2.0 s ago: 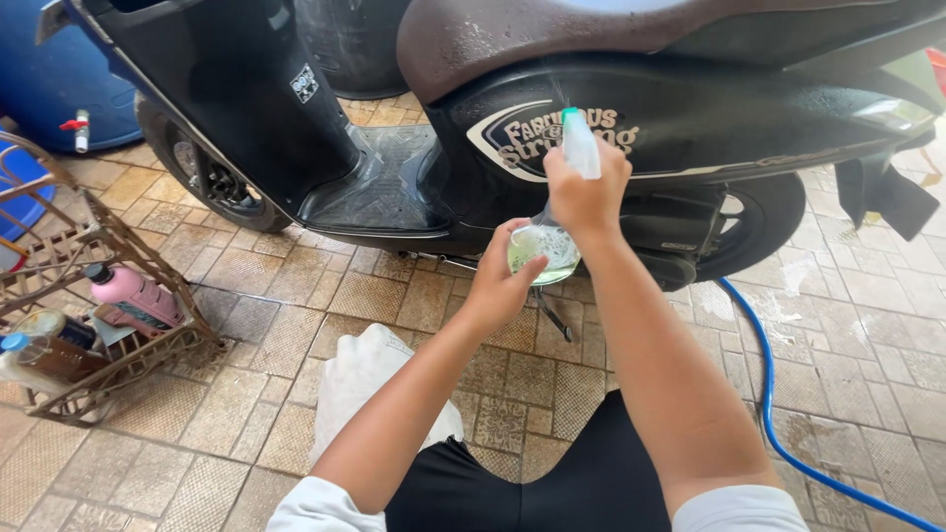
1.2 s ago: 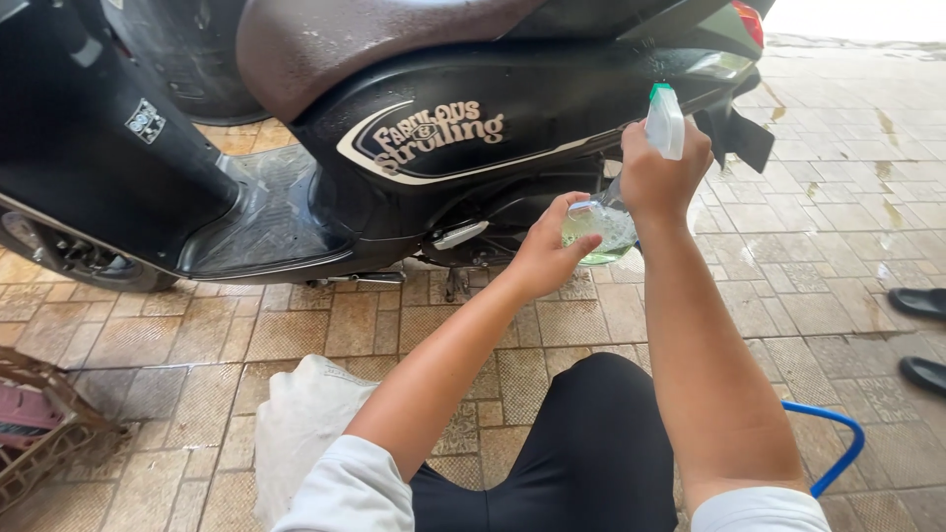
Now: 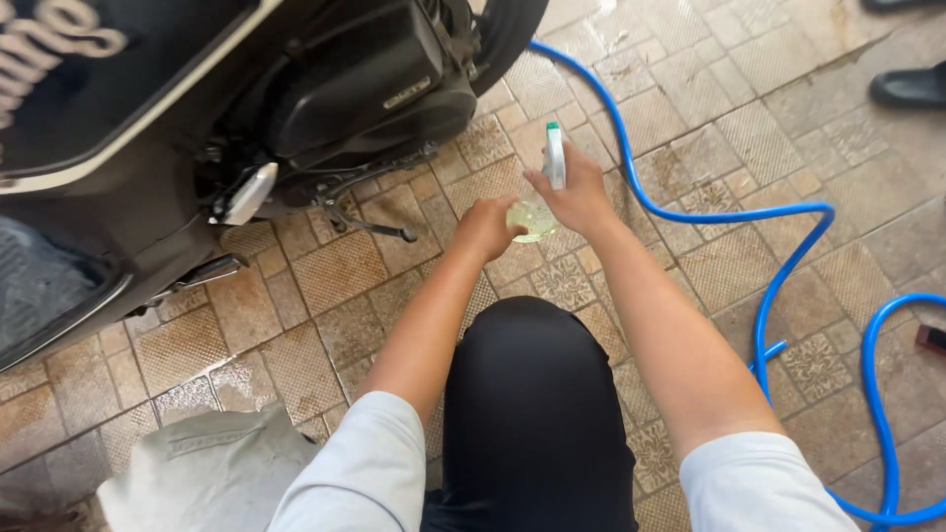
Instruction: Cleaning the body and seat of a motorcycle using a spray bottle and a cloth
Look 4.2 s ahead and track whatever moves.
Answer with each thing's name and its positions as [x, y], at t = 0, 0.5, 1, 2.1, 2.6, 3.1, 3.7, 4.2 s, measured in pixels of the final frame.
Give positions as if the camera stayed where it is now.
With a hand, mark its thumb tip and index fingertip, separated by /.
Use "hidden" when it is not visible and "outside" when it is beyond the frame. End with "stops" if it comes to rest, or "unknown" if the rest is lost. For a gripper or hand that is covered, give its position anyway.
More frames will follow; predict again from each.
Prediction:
clear spray bottle with green nozzle: [538, 207] [531, 222] [511, 225] [437, 280] stops
beige chamois cloth: [207, 473] [207, 473] hidden [212, 447] [88, 353] [215, 94] outside outside
left hand: [520, 233]/[514, 203] [530, 251]/[513, 231] [510, 264]/[484, 239] outside outside outside outside outside
right hand: [530, 175]/[548, 155] [522, 212]/[538, 207] [499, 247]/[515, 208] [20, 485]/[30, 472] outside outside outside outside

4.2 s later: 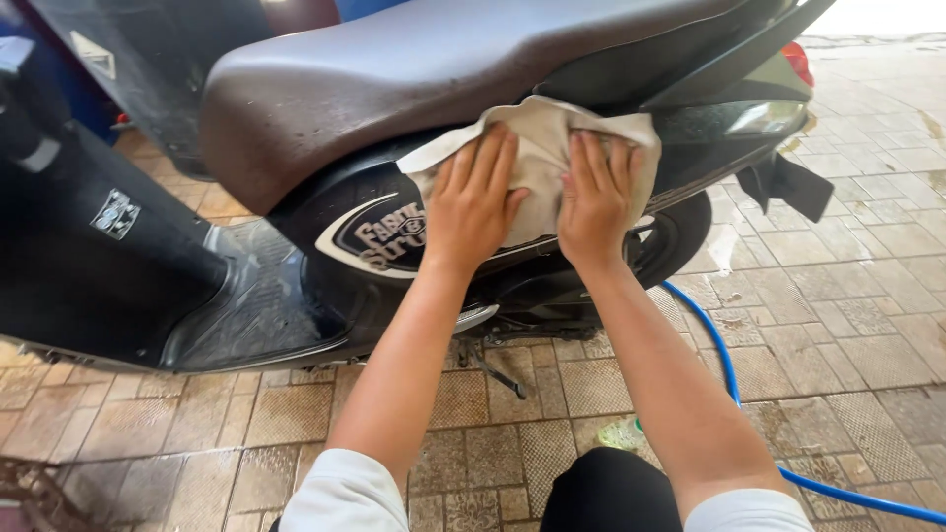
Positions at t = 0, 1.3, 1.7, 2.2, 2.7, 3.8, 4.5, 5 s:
beige chamois cloth: [535, 166] [398, 212] [451, 204] [509, 184] [579, 160] [603, 219] [719, 143] [731, 137]
left hand: [532, 187]/[512, 131] [404, 249]/[364, 206] [460, 248]/[423, 193] [519, 210]/[507, 166] [583, 188]/[586, 133] [591, 184]/[589, 122] [619, 168]/[639, 111] [609, 166]/[641, 115]
right hand: [560, 171]/[570, 133] [396, 240]/[420, 203] [465, 209]/[491, 174] [541, 209]/[577, 189] [595, 171]/[633, 144] [602, 194]/[621, 168] [792, 119]/[751, 89] [757, 113]/[772, 81]

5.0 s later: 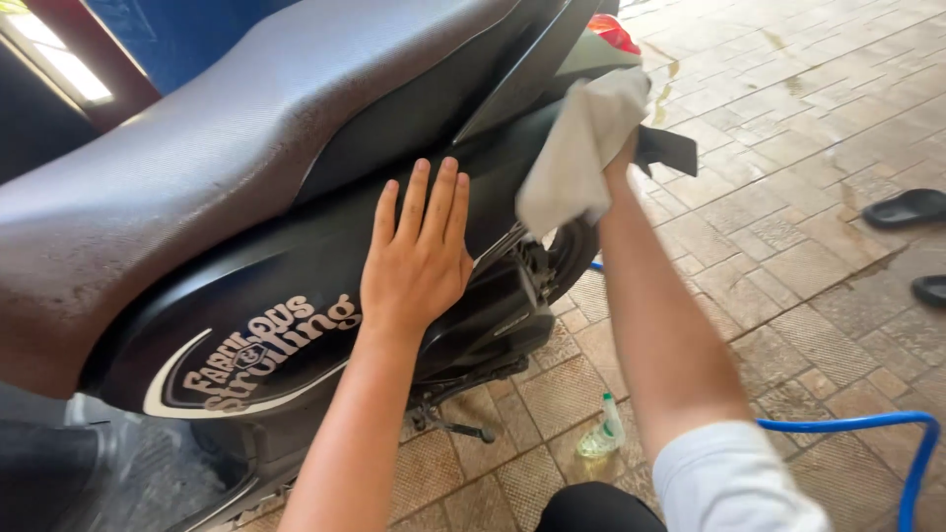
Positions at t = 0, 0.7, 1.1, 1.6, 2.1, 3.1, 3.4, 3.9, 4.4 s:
beige chamois cloth: [579, 148] [491, 310] [596, 136] [508, 191] [533, 73] [407, 72] [340, 127] [298, 59] [228, 113]
left hand: [454, 231]/[465, 170] [448, 242]/[458, 176] [423, 248]/[409, 190] [379, 235]/[333, 171] [363, 243]/[324, 176] [302, 253]/[212, 197] [300, 249]/[236, 196] [175, 293]/[117, 255] [179, 295]/[115, 252]
right hand: [590, 122]/[597, 81] [628, 216]/[636, 182] [650, 222]/[658, 190] [660, 221]/[669, 191] [555, 51]/[577, 33] [459, 5]/[471, 9] [304, 68]/[317, 31] [283, 93]/[301, 61] [198, 188]/[197, 120]

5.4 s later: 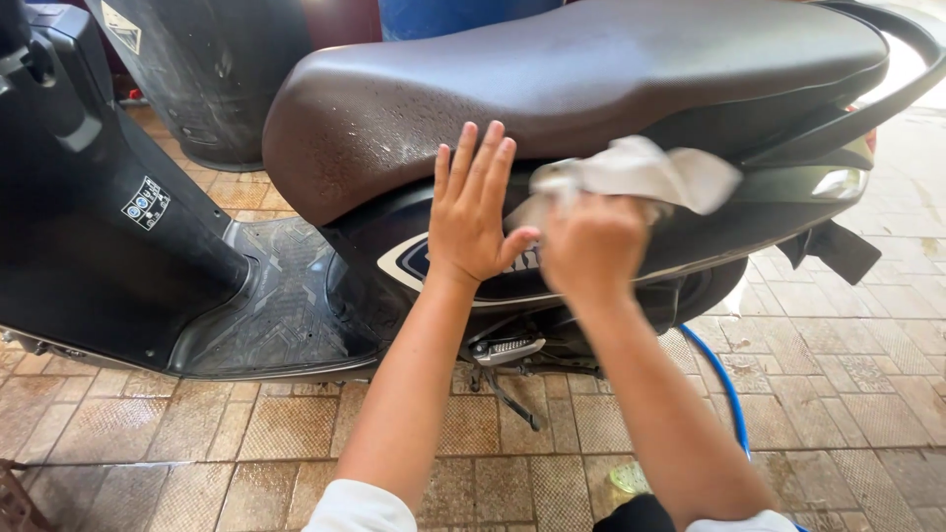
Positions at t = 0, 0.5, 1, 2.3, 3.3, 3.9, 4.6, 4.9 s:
beige chamois cloth: [628, 180] [621, 191] [634, 166] [708, 242] [887, 174] [884, 190] [781, 246] [789, 242]
left hand: [540, 241]/[509, 139] [520, 226]/[481, 140] [522, 232]/[486, 143] [528, 215]/[488, 137] [717, 264]/[730, 201] [814, 239]/[845, 168] [786, 225]/[818, 177] [613, 276]/[600, 224]
right hand: [553, 199]/[584, 190] [568, 210]/[584, 207] [574, 215]/[591, 188] [696, 250]/[705, 233] [842, 174]/[840, 155] [850, 188]/[851, 168] [745, 241]/[777, 214] [697, 240]/[755, 210]

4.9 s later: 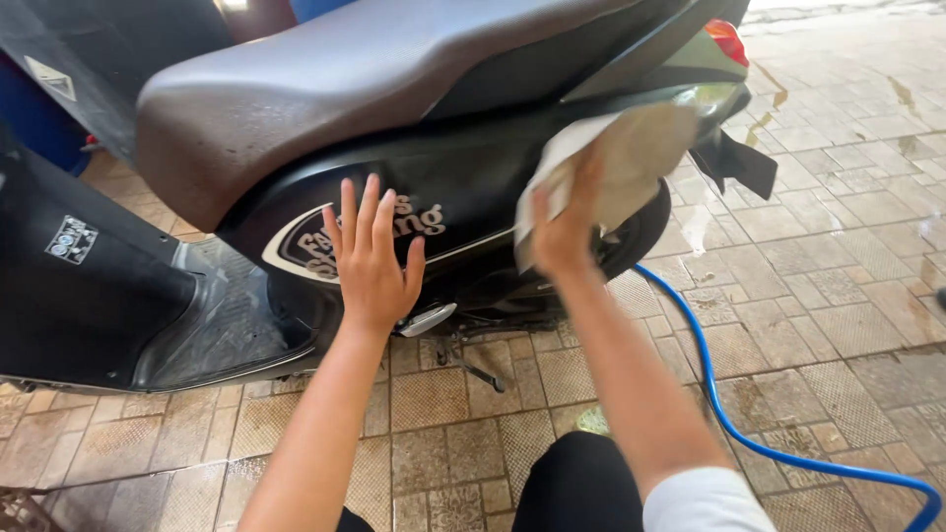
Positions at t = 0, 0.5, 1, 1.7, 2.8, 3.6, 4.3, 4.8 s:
beige chamois cloth: [609, 170] [478, 227] [424, 281] [339, 198] [285, 247] [346, 274] [320, 311] [303, 311]
left hand: [425, 233]/[398, 186] [327, 253]/[285, 214] [308, 289]/[266, 248] [238, 299]/[193, 272] [293, 259]/[268, 229] [356, 302]/[316, 289] [320, 318]/[300, 302] [311, 323]/[281, 302]
right hand: [532, 185]/[573, 145] [391, 265]/[393, 214] [372, 302]/[352, 287] [323, 240]/[300, 195] [312, 241]/[287, 199] [339, 275]/[312, 251] [338, 315]/[309, 297] [329, 311]/[307, 289]

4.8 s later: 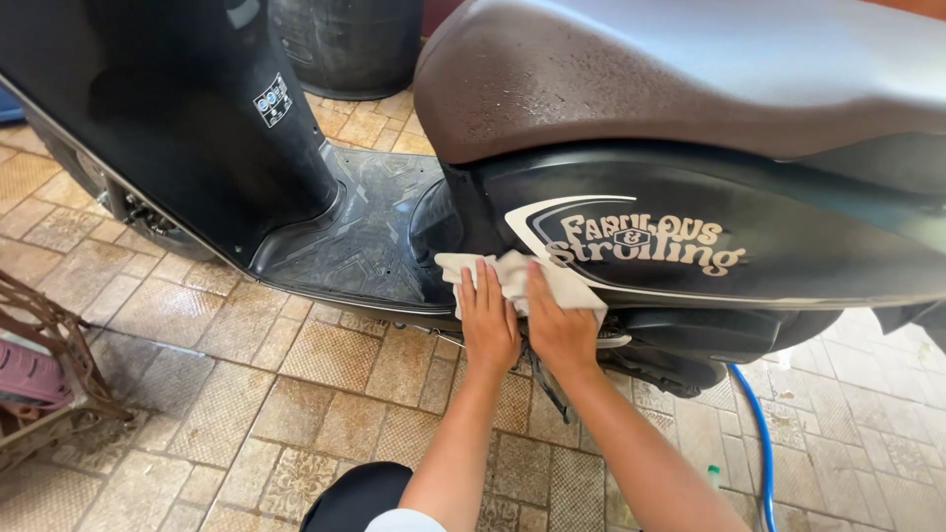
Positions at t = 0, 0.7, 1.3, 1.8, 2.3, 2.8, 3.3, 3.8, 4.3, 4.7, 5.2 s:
beige chamois cloth: [514, 284] [569, 316] [475, 200] [526, 214] [569, 93] [618, 113] [543, 103] [646, 107] [696, 85] [694, 117] [679, 146]
left hand: [511, 298]/[493, 263] [568, 301]/[515, 291] [472, 179]/[458, 160] [527, 196]/[493, 160] [627, 101]/[607, 65] [626, 129]/[642, 76] [538, 124]/[548, 102] [690, 121]/[705, 84] [762, 82]/[752, 59] [756, 127]/[765, 60] [674, 148]/[647, 54]
right hand: [543, 297]/[534, 266] [671, 267]/[696, 208] [641, 180]/[673, 116] [646, 179]/[677, 111] [657, 182]/[725, 102] [666, 184]/[723, 110] [668, 181]/[723, 107] [732, 188]/[807, 119] [755, 185]/[840, 120] [752, 186]/[833, 121] [759, 179]/[763, 131]

